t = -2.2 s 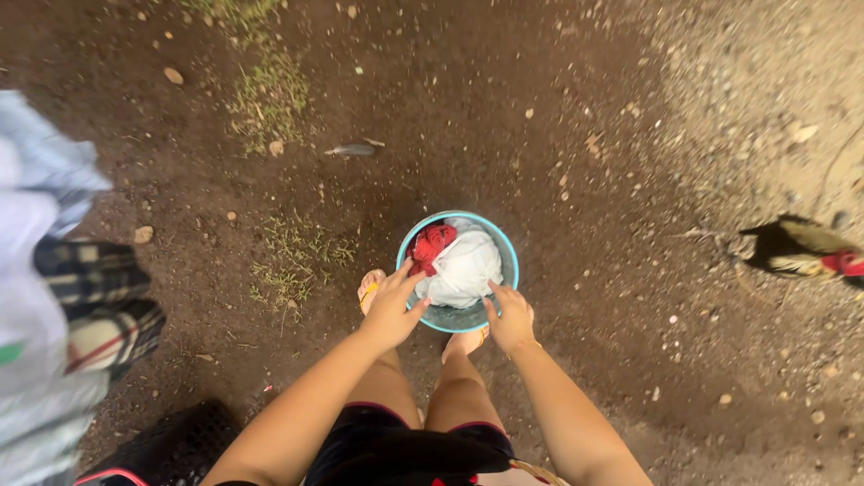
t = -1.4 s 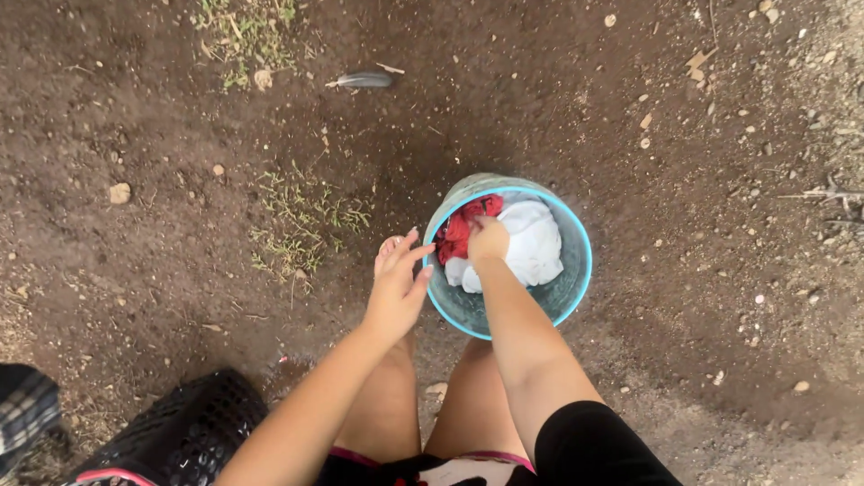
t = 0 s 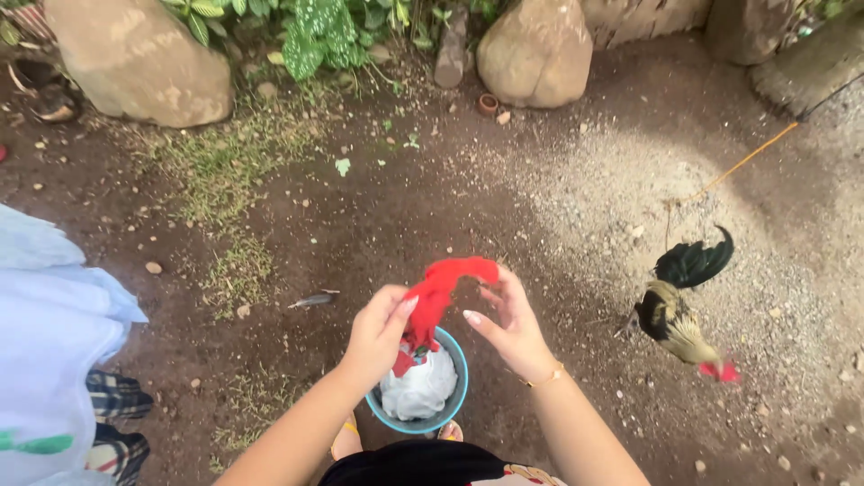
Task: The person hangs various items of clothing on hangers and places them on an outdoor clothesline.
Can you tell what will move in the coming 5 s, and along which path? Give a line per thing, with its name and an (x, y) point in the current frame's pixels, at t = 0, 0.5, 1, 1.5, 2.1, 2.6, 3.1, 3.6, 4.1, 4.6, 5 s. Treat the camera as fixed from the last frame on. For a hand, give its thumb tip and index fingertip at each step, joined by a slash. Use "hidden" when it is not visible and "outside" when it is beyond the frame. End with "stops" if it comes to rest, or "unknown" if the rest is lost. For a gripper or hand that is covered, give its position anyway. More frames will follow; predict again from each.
red shirt: (432, 300) (416, 267) (428, 249) (437, 272) (427, 265) (439, 323) (486, 373) (468, 357) (505, 367) (435, 319) (470, 285)
left hand: (410, 304)/(417, 304) (381, 208)/(383, 204) (362, 214)/(355, 210) (399, 251)/(402, 265) (407, 219)/(428, 213) (426, 291)/(428, 272) (484, 336)/(487, 304) (490, 268)/(498, 301) (545, 328)/(549, 358) (422, 234)/(431, 239) (396, 303)/(399, 283)
right hand: (470, 313)/(479, 271) (460, 287)/(456, 278) (503, 220)/(490, 220) (538, 209)/(523, 214) (499, 244)/(508, 204) (458, 294)/(444, 289) (497, 320)/(502, 319) (508, 330)/(527, 314) (461, 301)/(450, 289) (486, 284)/(463, 275) (526, 259)/(466, 259)

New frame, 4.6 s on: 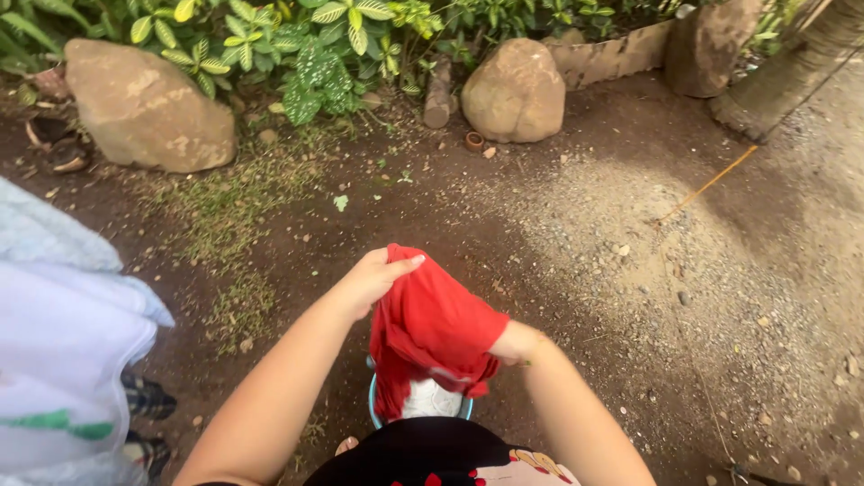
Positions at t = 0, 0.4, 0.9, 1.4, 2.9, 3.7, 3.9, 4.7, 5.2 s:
red shirt: (429, 327) (459, 294) (445, 353) (412, 357) (425, 350) (447, 332) (435, 337) (397, 321) (416, 352)
left hand: (414, 254)/(423, 259) (395, 325)/(398, 306) (361, 308)/(392, 307) (384, 312)/(421, 307) (431, 330)/(446, 323) (402, 296)/(419, 312) (394, 291)/(414, 304) (411, 313)/(417, 275) (386, 298)/(403, 304)
right hand: (475, 297)/(455, 292) (503, 266)/(452, 269) (472, 299)/(449, 304) (474, 339)/(469, 334) (432, 342)/(420, 326) (494, 292)/(453, 306) (475, 305)/(454, 298) (455, 338)/(443, 328) (427, 292)/(421, 309)

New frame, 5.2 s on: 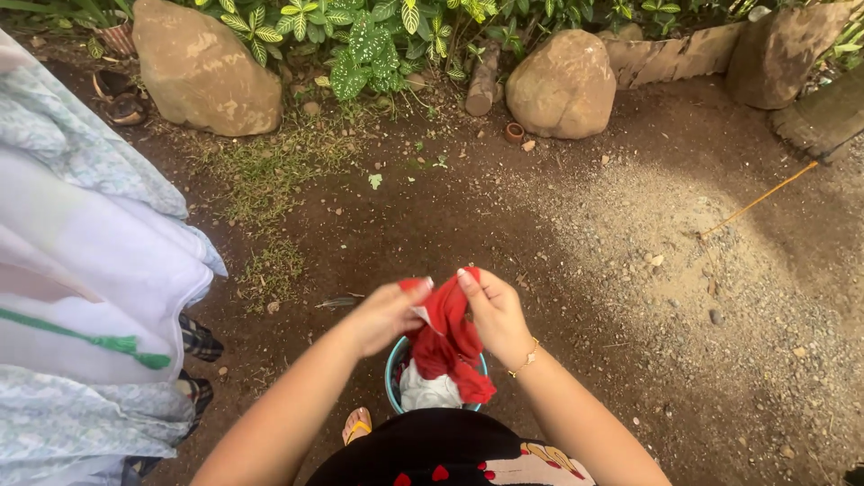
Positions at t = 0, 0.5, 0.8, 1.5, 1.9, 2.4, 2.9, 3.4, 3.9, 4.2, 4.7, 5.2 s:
red shirt: (445, 335) (470, 324) (469, 327) (456, 321) (430, 294) (439, 310) (460, 313) (479, 310) (457, 306) (469, 299) (506, 291) (479, 302)
left hand: (421, 279)/(436, 286) (472, 338)/(472, 319) (436, 300)/(434, 293) (432, 250)/(440, 264) (454, 266)/(441, 286) (425, 237)/(454, 233) (432, 232)/(499, 266) (417, 220)/(526, 254) (376, 227)/(436, 242) (397, 264)/(428, 266) (394, 334)/(410, 319) (357, 242)/(370, 239)
right hand: (463, 277)/(455, 293) (495, 272)/(486, 285) (515, 276)/(503, 293) (493, 287)/(502, 305) (469, 297)/(460, 294) (424, 322)/(420, 311) (435, 295)/(434, 282) (448, 286)/(437, 280) (476, 320)/(462, 293) (477, 338)/(474, 267) (582, 262)/(547, 231) (536, 311)/(519, 281)

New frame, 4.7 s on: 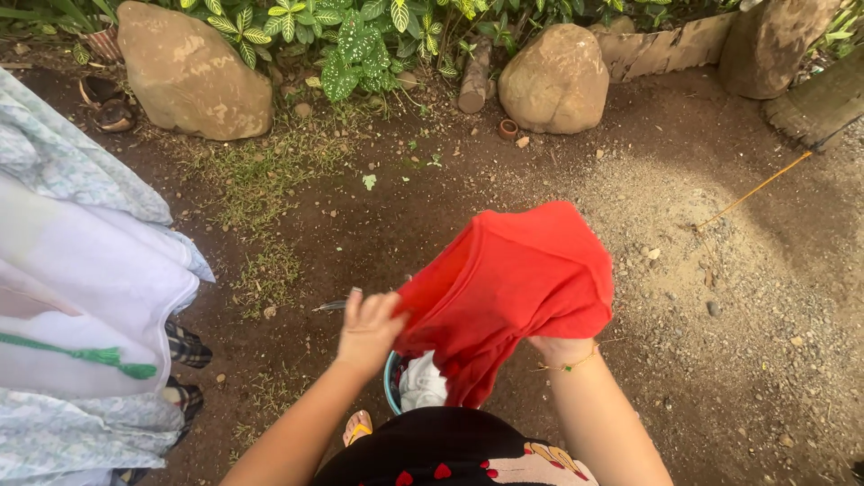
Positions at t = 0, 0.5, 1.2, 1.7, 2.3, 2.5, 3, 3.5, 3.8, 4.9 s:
red shirt: (502, 290) (475, 302) (403, 326) (401, 321) (401, 307) (393, 252) (280, 36) outside outside outside
left hand: (390, 335)/(407, 319) (352, 244)/(365, 241) (401, 226)/(414, 233) (415, 242)/(426, 243) (374, 208)/(387, 195) (375, 140)/(389, 123) outside unknown
right hand: (577, 261)/(542, 231) (532, 309)/(514, 280) (477, 327)/(471, 318) (432, 355)/(407, 323) (474, 301)/(482, 291) (476, 273)/(483, 262) unknown

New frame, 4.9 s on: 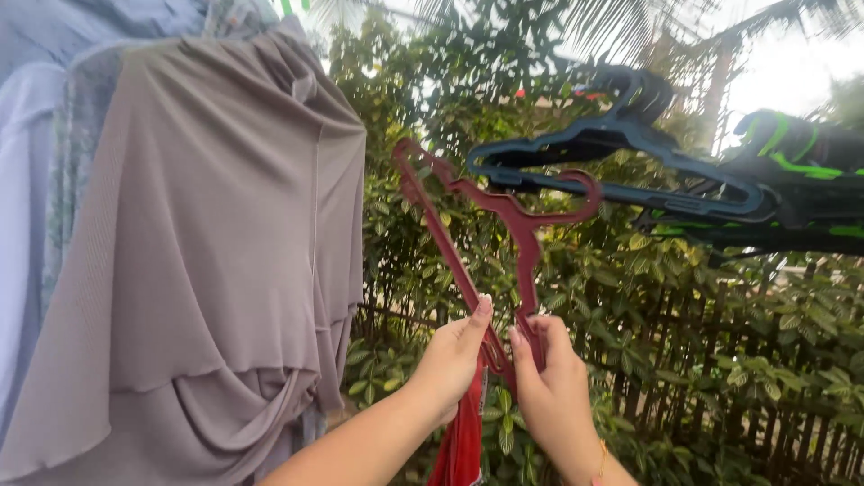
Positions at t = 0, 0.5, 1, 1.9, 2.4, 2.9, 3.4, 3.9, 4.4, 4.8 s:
red shirt: (462, 432) outside outside outside outside outside outside outside outside outside
maroon plastic hanger: (510, 243) (571, 406) outside outside outside outside outside outside outside outside
left hand: (481, 304)/(500, 343) (513, 463)/(524, 462) (507, 485)/(524, 476) outside outside outside outside outside outside outside
right hand: (513, 338)/(522, 332) (574, 457)/(547, 454) outside outside outside outside outside outside outside outside

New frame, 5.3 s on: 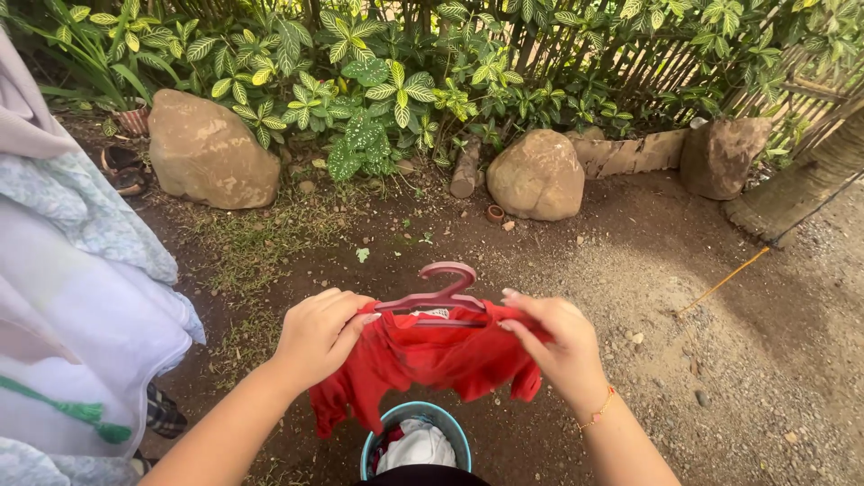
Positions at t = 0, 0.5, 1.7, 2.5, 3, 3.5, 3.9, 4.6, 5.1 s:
red shirt: (429, 358) (438, 386) (443, 390) (419, 379) (425, 368) (329, 300) (43, 213) outside outside
maroon plastic hanger: (437, 300) (431, 292) (477, 294) (444, 271) (421, 234) (277, 77) outside hidden hidden
left hand: (370, 316)/(369, 304) (358, 307)/(360, 293) (392, 307)/(408, 275) (378, 278)/(372, 267) (307, 285)/(284, 267) (217, 244)/(173, 160) outside unknown
right hand: (514, 323)/(516, 292) (515, 333)/(507, 304) (506, 322)/(510, 313) (486, 300)/(473, 298) (456, 289)/(431, 274) (340, 166)/(300, 136) outside unknown

